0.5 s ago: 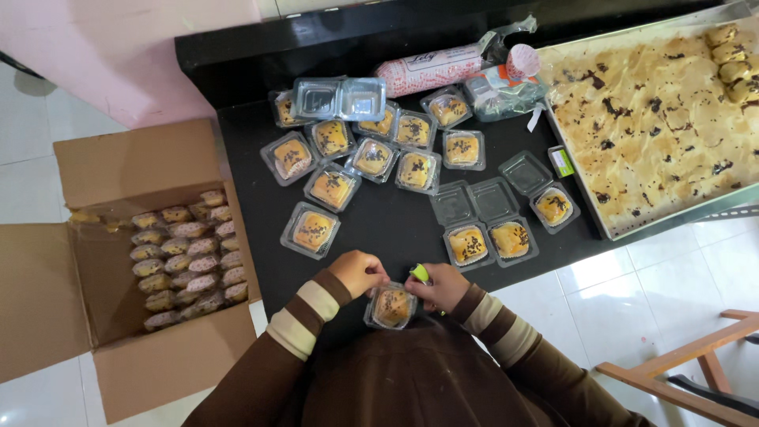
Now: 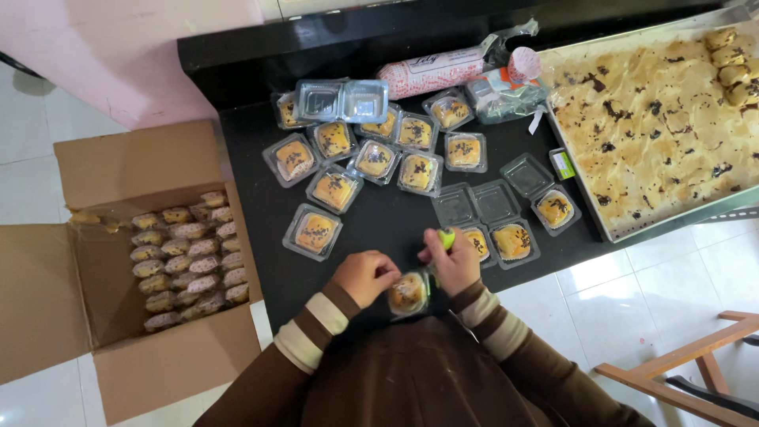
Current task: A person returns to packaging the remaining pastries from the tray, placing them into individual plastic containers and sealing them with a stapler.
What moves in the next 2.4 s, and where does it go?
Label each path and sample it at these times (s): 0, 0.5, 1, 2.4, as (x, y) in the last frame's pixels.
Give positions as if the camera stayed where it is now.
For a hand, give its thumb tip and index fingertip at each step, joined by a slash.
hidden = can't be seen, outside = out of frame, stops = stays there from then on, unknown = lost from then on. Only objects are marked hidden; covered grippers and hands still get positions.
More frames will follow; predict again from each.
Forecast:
green stapler: (442, 246) (411, 243) (430, 221) (490, 258)
clear plastic container with pastry: (407, 294) (410, 297) (379, 247) (371, 212)
clear plastic container with pastry: (472, 244) (472, 244) hidden (431, 300)
left hand: (399, 276)/(395, 273) (403, 274)/(398, 271) (356, 252)/(358, 249) (423, 279)/(421, 275)
right hand: (423, 237)/(428, 248) (394, 235)/(411, 246) (430, 229)/(442, 222) (478, 235)/(464, 247)

